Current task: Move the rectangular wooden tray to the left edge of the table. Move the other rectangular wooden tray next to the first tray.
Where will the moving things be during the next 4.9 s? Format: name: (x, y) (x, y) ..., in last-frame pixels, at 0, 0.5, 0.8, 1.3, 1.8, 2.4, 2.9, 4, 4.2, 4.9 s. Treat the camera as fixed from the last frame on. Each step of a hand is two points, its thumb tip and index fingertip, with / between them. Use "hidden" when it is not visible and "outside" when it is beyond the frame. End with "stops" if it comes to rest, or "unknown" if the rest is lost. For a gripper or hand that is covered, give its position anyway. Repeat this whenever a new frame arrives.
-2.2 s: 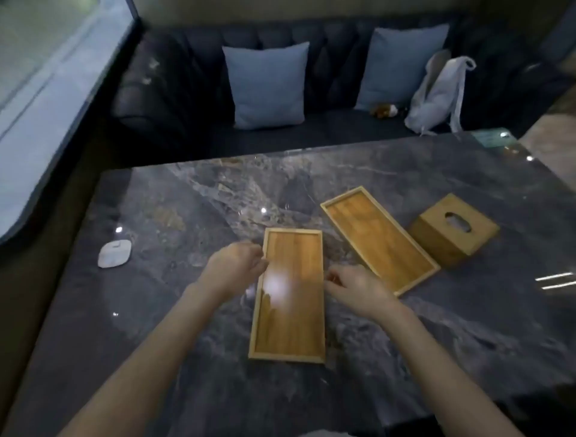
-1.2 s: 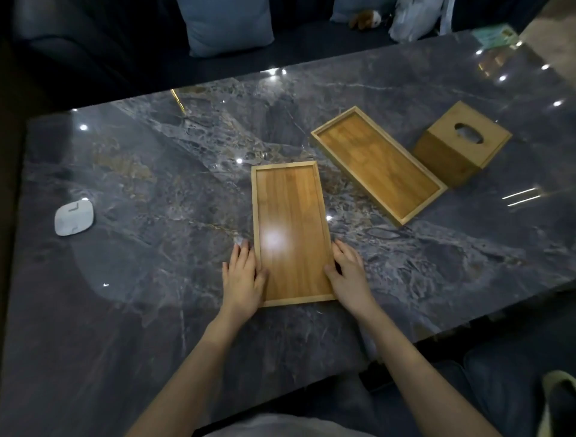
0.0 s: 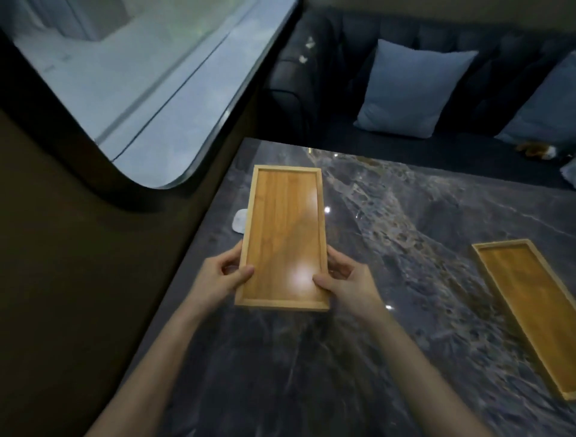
rectangular wooden tray: (284, 232) (233, 242) (232, 245) (231, 250) (229, 252) (224, 250) stops
left hand: (256, 264)/(248, 231) (206, 271)/(199, 251) (204, 274)/(197, 256) (200, 273)/(195, 256) (185, 273)/(184, 261) (175, 272)/(178, 254) (177, 269)/(180, 253) (402, 261)/(390, 254) (482, 279)/(464, 263) (544, 329)/(507, 288)
right hand: (315, 280)/(322, 246) (257, 277)/(264, 248) (252, 279)/(258, 251) (251, 282)/(264, 254) (244, 287)/(258, 259) (235, 292)/(248, 263) (234, 290)/(249, 262) (466, 283)/(459, 281) (572, 316)/(563, 314) outside

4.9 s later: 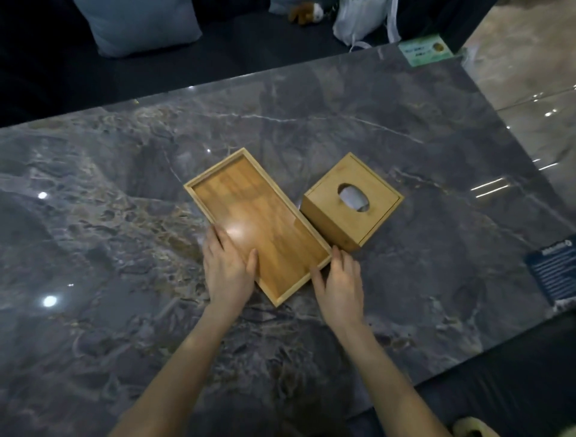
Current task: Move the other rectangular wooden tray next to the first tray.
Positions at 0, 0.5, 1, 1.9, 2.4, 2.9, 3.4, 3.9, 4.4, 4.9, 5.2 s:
rectangular wooden tray: (258, 225) (259, 226) (236, 230) outside outside outside outside outside outside outside outside
left hand: (255, 249)/(214, 225) (244, 250)/(226, 239) (218, 259)/(216, 252) outside outside outside outside outside outside outside outside
right hand: (314, 267)/(335, 249) (313, 266)/(333, 244) (296, 260)/(306, 239) (74, 376)/(62, 347) (6, 407)/outside (13, 392)/outside (6, 393)/(10, 369) (2, 396)/(10, 368) outside/(1, 375) outside outside

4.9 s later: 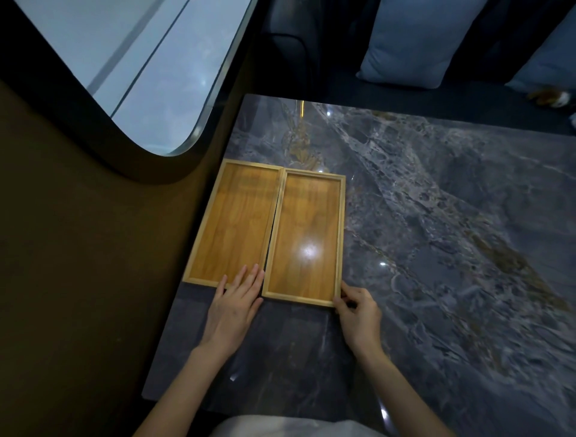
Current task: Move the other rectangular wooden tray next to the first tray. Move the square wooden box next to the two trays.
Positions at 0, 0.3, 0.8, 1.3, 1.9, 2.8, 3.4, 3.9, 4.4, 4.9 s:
square wooden tissue box: outside outside outside outside outside outside outside outside (542, 217) (283, 305)
left hand: (259, 290)/(258, 278) (257, 299)/(260, 277) (255, 297)/(257, 279) (248, 311)/(258, 281) (393, 235)/(374, 235) outside outside outside (492, 175)/(468, 199) (216, 286)/(223, 273)
right hand: (336, 295)/(339, 278) (334, 295)/(338, 278) (335, 294)/(335, 278) (337, 292)/(335, 282) (450, 292)/(446, 296) outside outside outside outside (340, 310)/(333, 287)

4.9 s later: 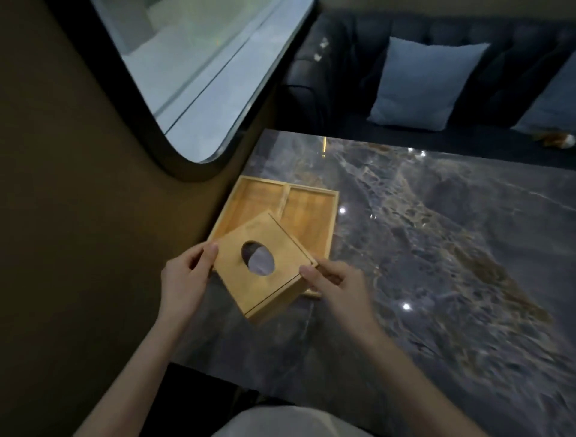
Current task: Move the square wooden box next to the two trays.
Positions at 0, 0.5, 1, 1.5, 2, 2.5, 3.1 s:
square wooden tissue box: (261, 264) (192, 316) (188, 312) (181, 303) (180, 294) stops
left hand: (213, 244)/(221, 239) (152, 303)/(155, 295) (148, 309)/(143, 306) (150, 315)/(155, 312) (153, 313)/(158, 311) (154, 311)/(162, 312) (158, 300)/(154, 321)
right hand: (302, 267)/(301, 254) (233, 316)/(233, 302) (228, 308)/(229, 294) (222, 293)/(220, 283) (218, 276)/(220, 274) (217, 271)/(221, 273) (219, 262)/(223, 256)

